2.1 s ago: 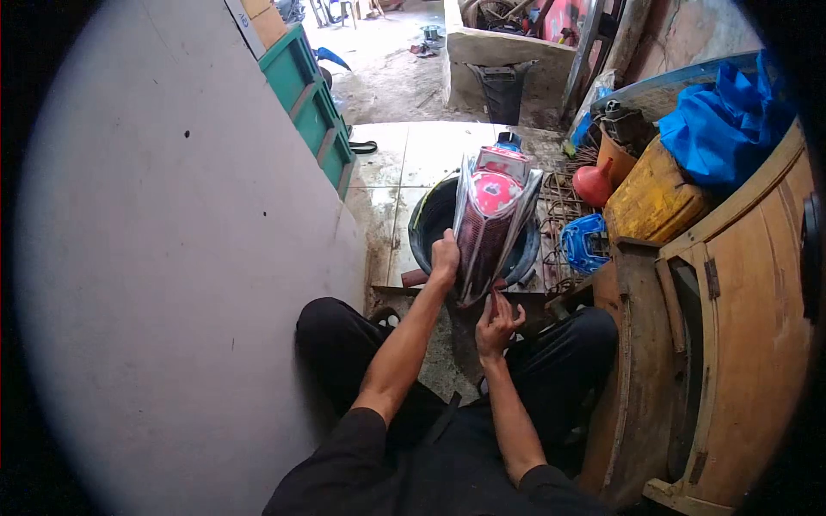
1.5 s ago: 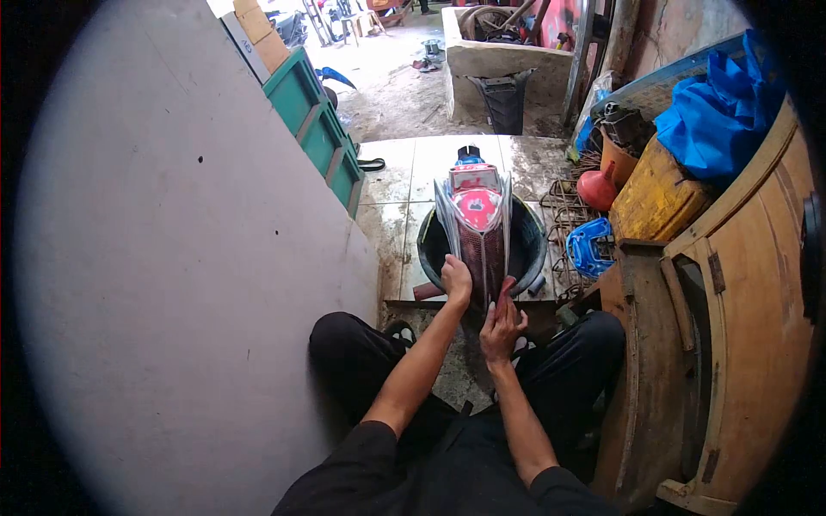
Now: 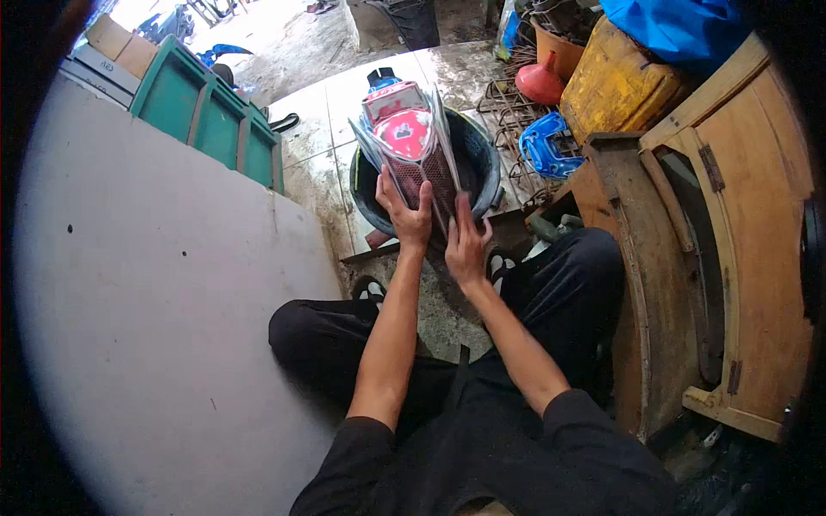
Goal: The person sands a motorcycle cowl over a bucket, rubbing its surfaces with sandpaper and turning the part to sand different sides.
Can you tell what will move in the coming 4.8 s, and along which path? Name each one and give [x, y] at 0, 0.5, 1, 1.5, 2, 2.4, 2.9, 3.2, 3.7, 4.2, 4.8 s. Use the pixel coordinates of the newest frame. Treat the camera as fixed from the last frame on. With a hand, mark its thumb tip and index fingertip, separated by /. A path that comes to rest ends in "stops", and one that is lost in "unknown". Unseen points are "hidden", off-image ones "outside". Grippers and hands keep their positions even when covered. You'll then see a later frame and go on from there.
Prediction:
small piece of sandpaper: [462, 200] [444, 171] [455, 232] [456, 228] [457, 210] [449, 246] [447, 252] [448, 221] [447, 228] [447, 253] [444, 253]
left hand: [430, 185]/[384, 167] [429, 185]/[383, 167] [429, 185]/[383, 169] [438, 188]/[377, 175] [451, 179]/[377, 162] [445, 193]/[372, 167] stops
right hand: [453, 225]/[464, 197] [438, 200]/[443, 170] [446, 256]/[454, 230] [448, 251]/[454, 224] [449, 233]/[456, 206] [441, 272]/[447, 244] [442, 273]/[447, 247] [443, 243]/[451, 217] [442, 253]/[451, 227] [441, 274]/[449, 249] [434, 276]/[441, 250]

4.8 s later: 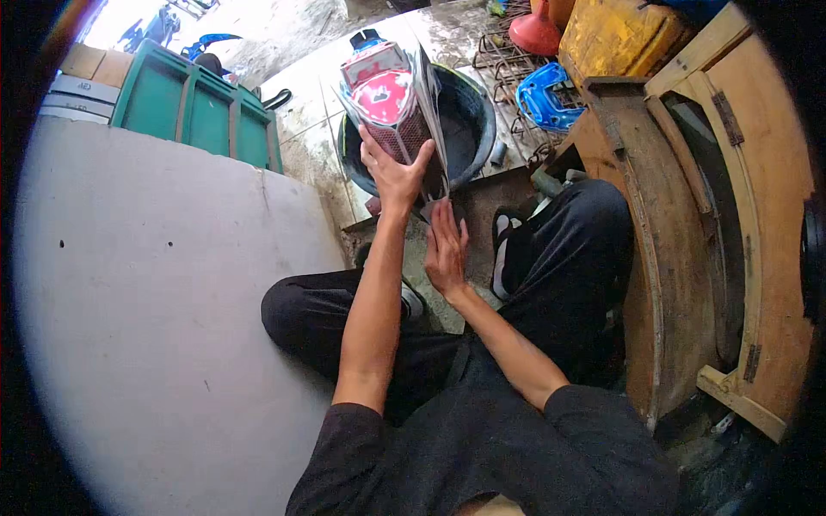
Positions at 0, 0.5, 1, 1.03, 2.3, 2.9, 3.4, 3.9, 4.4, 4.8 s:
small piece of sandpaper: [440, 206] [435, 184] [437, 188] [440, 199] [447, 222] [437, 203] [433, 188] [433, 183] [432, 180] [430, 187]
right hand: [431, 232]/[437, 203] [432, 223]/[429, 184] [435, 224]/[430, 191] [437, 231]/[431, 198] [443, 254]/[434, 221] [435, 237]/[428, 202] [431, 224]/[424, 188] [431, 222]/[426, 182] [431, 221]/[426, 182] [427, 225]/[422, 187]

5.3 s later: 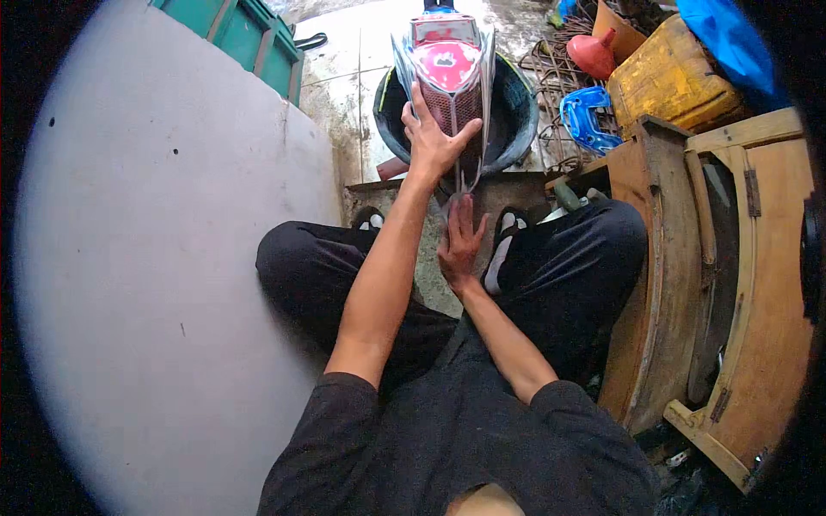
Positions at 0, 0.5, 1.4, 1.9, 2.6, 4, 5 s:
small piece of sandpaper: [461, 203] [465, 198] [468, 186] [470, 164] [467, 190] [468, 198] [468, 187]
right hand: [448, 231]/[455, 199] [450, 223]/[458, 192] [454, 216]/[462, 183] [458, 203]/[463, 166] [454, 223]/[459, 186] [455, 230]/[460, 193] [456, 220]/[461, 185]

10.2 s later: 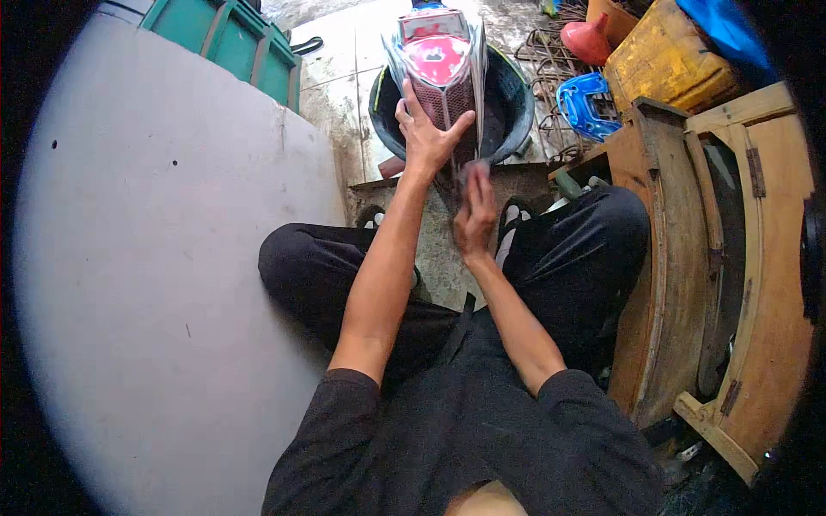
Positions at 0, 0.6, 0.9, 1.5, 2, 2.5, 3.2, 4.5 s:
small piece of sandpaper: [475, 170] [471, 162] [463, 185] [468, 191] [469, 184] [468, 158] [468, 157] [471, 179]
right hand: [460, 201]/[467, 167] [462, 192]/[465, 158] [458, 219]/[453, 182] [456, 225]/[458, 188] [455, 212]/[457, 179] [458, 190]/[462, 151] [462, 192]/[459, 154] [461, 207]/[463, 174]

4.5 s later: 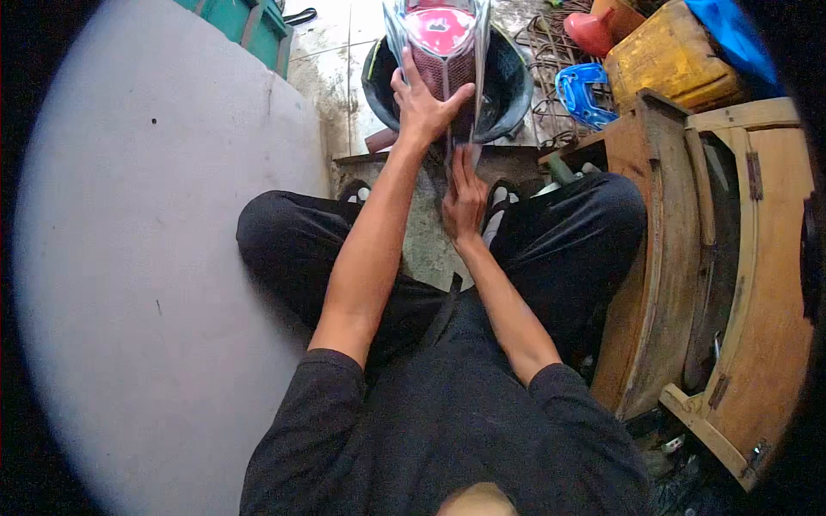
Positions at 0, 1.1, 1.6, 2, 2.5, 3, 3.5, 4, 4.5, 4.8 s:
small piece of sandpaper: [466, 155] [466, 157] [470, 158] [481, 122] [473, 88] [469, 113] [474, 82] [476, 66] [480, 51] [476, 58]
left hand: [473, 94]/[401, 48] [473, 96]/[400, 50] [474, 93]/[400, 52] [472, 92]/[401, 50] [443, 71]/[401, 49] [439, 70]/[400, 53] [419, 78]/[393, 67] stops
right hand: [453, 182]/[458, 149] [447, 180]/[456, 149] [455, 171]/[463, 148] [470, 133]/[476, 112] [455, 96]/[461, 77] [452, 134]/[465, 106] [460, 97]/[464, 74] [461, 77]/[465, 57] [465, 58]/[472, 41] [456, 63]/[467, 46]

